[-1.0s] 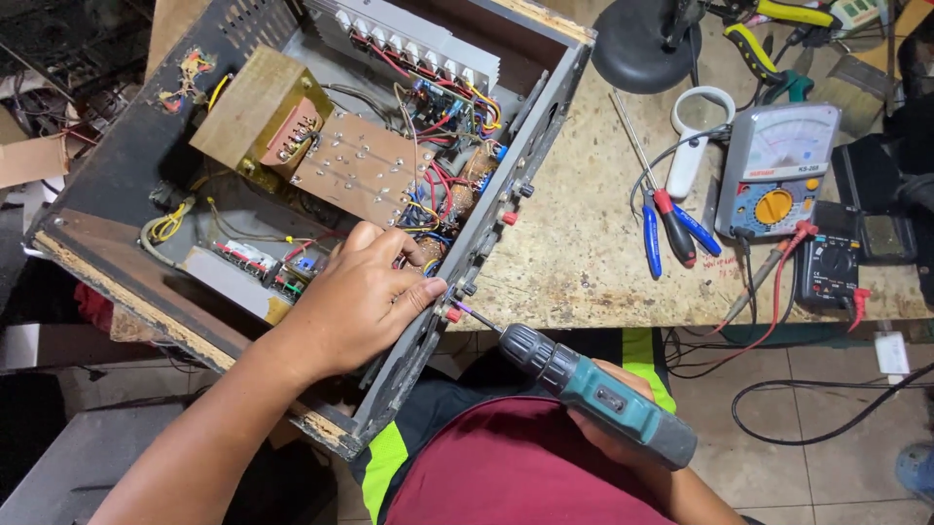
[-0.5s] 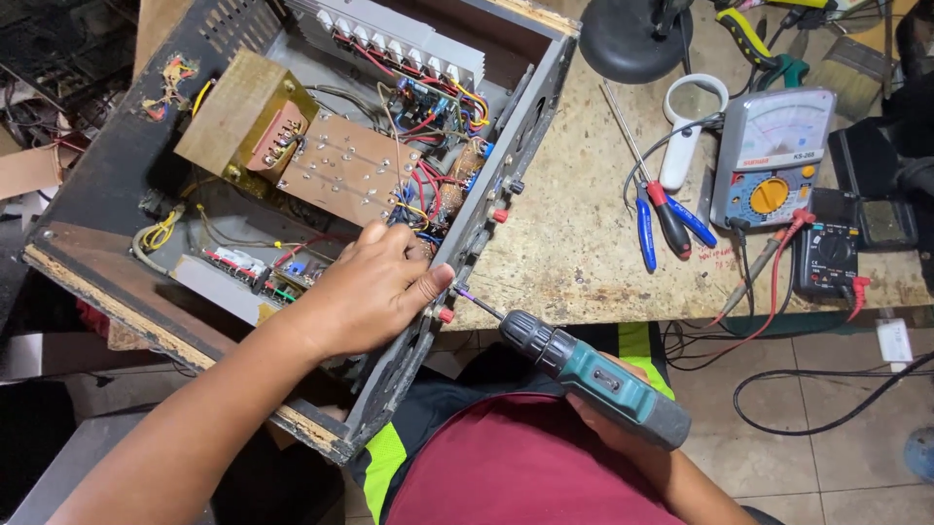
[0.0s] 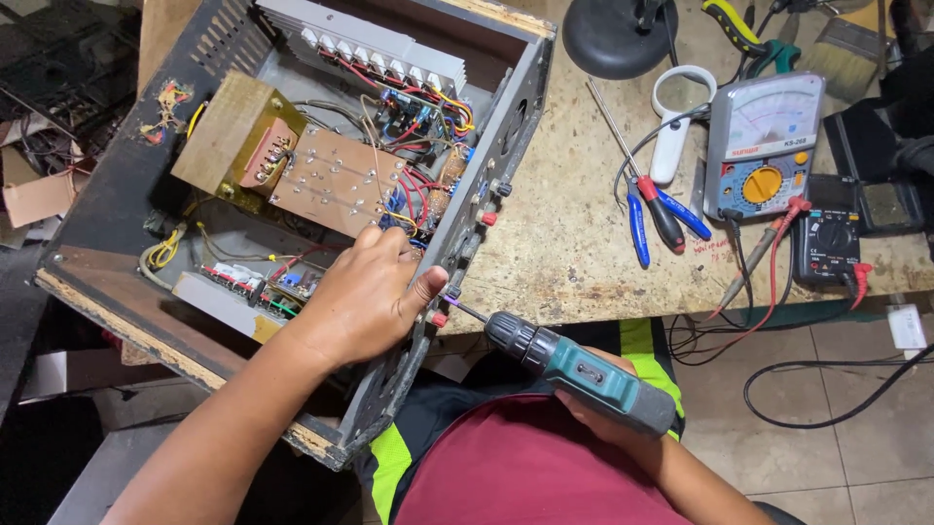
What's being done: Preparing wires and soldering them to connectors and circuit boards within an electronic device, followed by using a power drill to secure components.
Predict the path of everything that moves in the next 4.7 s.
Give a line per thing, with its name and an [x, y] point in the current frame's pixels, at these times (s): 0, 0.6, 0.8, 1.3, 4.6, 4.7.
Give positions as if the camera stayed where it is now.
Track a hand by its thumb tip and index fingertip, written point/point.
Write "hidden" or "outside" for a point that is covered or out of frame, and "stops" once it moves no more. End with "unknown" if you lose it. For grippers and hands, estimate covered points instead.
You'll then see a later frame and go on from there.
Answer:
left hand: [445, 271]/[404, 295] [442, 274]/[408, 288] [442, 271]/[411, 285] [442, 270]/[410, 286] [322, 293]/[312, 275] [350, 309]/[332, 278]

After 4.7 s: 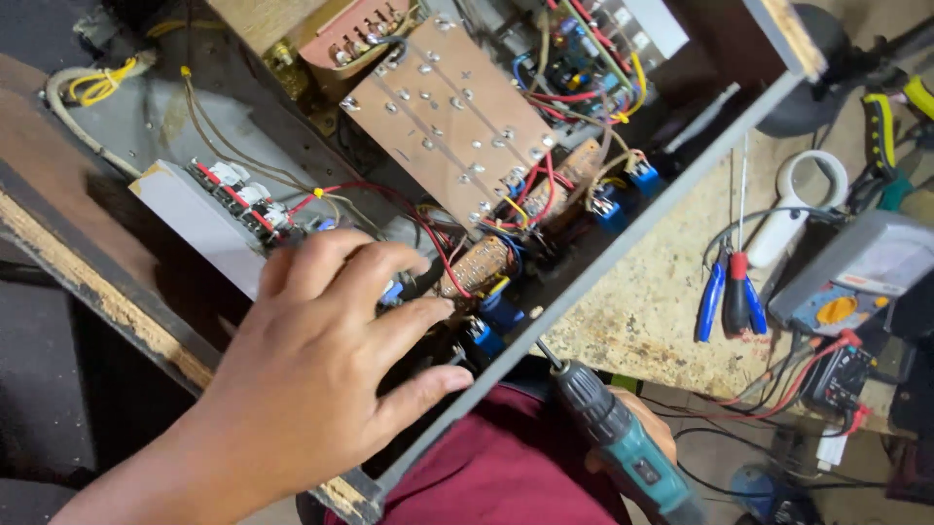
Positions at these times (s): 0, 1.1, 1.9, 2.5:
teal and black cordless drill: [630, 452] [617, 490] [613, 466] [648, 501]
left hand: [470, 380]/[441, 311] [543, 375]/[502, 348] [538, 371]/[497, 350] [537, 363]/[484, 353]
right hand: [584, 460]/[587, 455] [577, 517]/[593, 463] [572, 489]/[580, 433] [599, 503]/[627, 454]

